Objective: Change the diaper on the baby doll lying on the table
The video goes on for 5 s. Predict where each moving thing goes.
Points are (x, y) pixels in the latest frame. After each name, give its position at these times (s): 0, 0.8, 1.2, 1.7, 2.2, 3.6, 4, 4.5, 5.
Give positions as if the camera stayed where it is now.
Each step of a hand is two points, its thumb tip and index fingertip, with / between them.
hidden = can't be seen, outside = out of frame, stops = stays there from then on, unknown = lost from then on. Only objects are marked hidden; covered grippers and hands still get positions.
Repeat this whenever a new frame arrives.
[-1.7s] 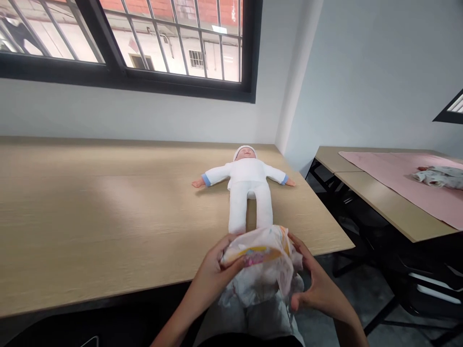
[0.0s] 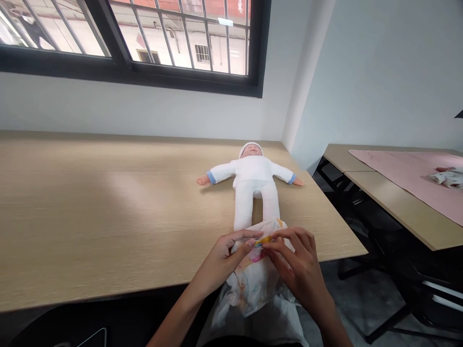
left hand: (257, 241)/(265, 236) (257, 237)/(264, 235) (259, 252)/(262, 242) (259, 253)/(265, 239) (260, 252)/(264, 240) (250, 247)/(244, 230) (249, 246)/(246, 229) (264, 252)/(248, 230) (252, 250)/(244, 234)
right hand: (272, 249)/(264, 246) (257, 258)/(261, 258) (263, 255)/(264, 260) (267, 254)/(268, 260) (269, 252)/(267, 256) (289, 242)/(292, 222) (280, 247)/(282, 229) (272, 245)/(276, 229) (279, 241)/(278, 230)

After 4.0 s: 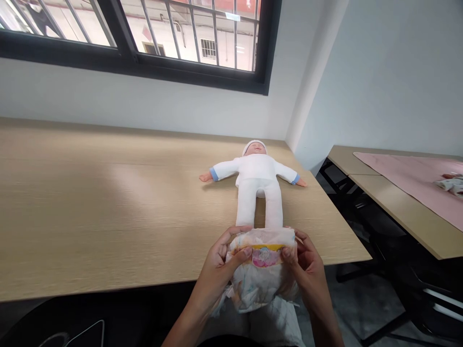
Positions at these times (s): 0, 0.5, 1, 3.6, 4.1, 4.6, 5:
baby doll in white outfit: (257, 176) (257, 176) (257, 176) (257, 172) (261, 159) (271, 165) (266, 163)
white diaper with colorful print: (262, 268) (262, 265) (260, 270) (419, 171) (301, 224) (277, 225) (259, 208)
left hand: (252, 247)/(249, 228) (268, 254)/(251, 230) (255, 251)/(247, 234) (226, 210)/(271, 207) (235, 155)/(275, 158) (261, 99)/(288, 100) (274, 89)/(300, 93)
right hand: (285, 250)/(286, 231) (276, 247)/(280, 230) (284, 243)/(281, 232) outside/(446, 151) (313, 255)/(288, 233) (300, 252)/(278, 227) (270, 233)/(256, 212)

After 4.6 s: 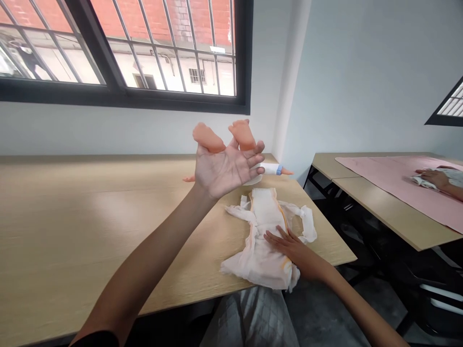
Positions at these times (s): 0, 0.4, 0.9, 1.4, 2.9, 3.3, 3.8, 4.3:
baby doll in white outfit: (250, 180) (245, 178) (240, 172) (240, 189) stops
white diaper with colorful print: (265, 237) (246, 222) (245, 221) (244, 220) (243, 232) (243, 232) (247, 227) (247, 225)
left hand: (226, 130)/(251, 127) (235, 122)/(261, 121) (232, 167)/(268, 172) (234, 243)/(254, 250) (228, 241)/(227, 214) (222, 242)/(226, 217) (221, 238)/(230, 216) (221, 236)/(236, 221)
right hand: (290, 262)/(265, 239) (259, 246)/(243, 226) unknown

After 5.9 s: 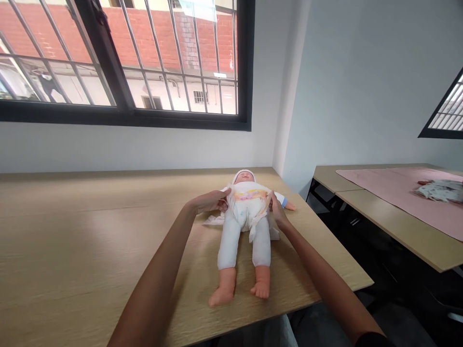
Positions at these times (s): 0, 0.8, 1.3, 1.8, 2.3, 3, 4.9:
left hand: (233, 196)/(229, 204) (213, 199)/(216, 194) (225, 183)/(218, 182) (233, 205)/(229, 203) (236, 202)/(237, 201) (241, 203)/(246, 197) (247, 190)/(248, 185)
right hand: (268, 193)/(260, 199) (262, 198)/(259, 199) (262, 198)/(259, 198) (264, 198)/(262, 199) (264, 196)/(263, 199) (268, 193)/(265, 195) (259, 199)/(256, 191)

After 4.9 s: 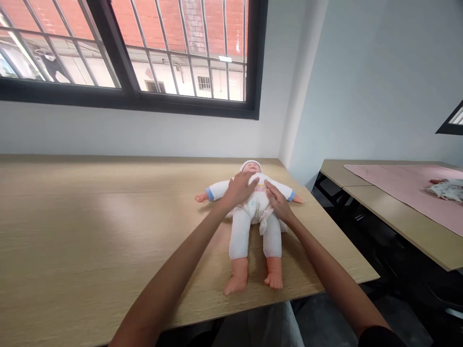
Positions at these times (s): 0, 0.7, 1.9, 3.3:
white diaper with colorful print: (257, 203) (262, 204) (246, 199) (249, 200)
left hand: (255, 179)/(256, 175) (261, 185)/(257, 177) (276, 200)/(273, 205) (282, 202)/(282, 199)
right hand: (268, 189)/(263, 181) (275, 192)/(274, 193) (277, 196)/(278, 197) (287, 197)/(292, 193)

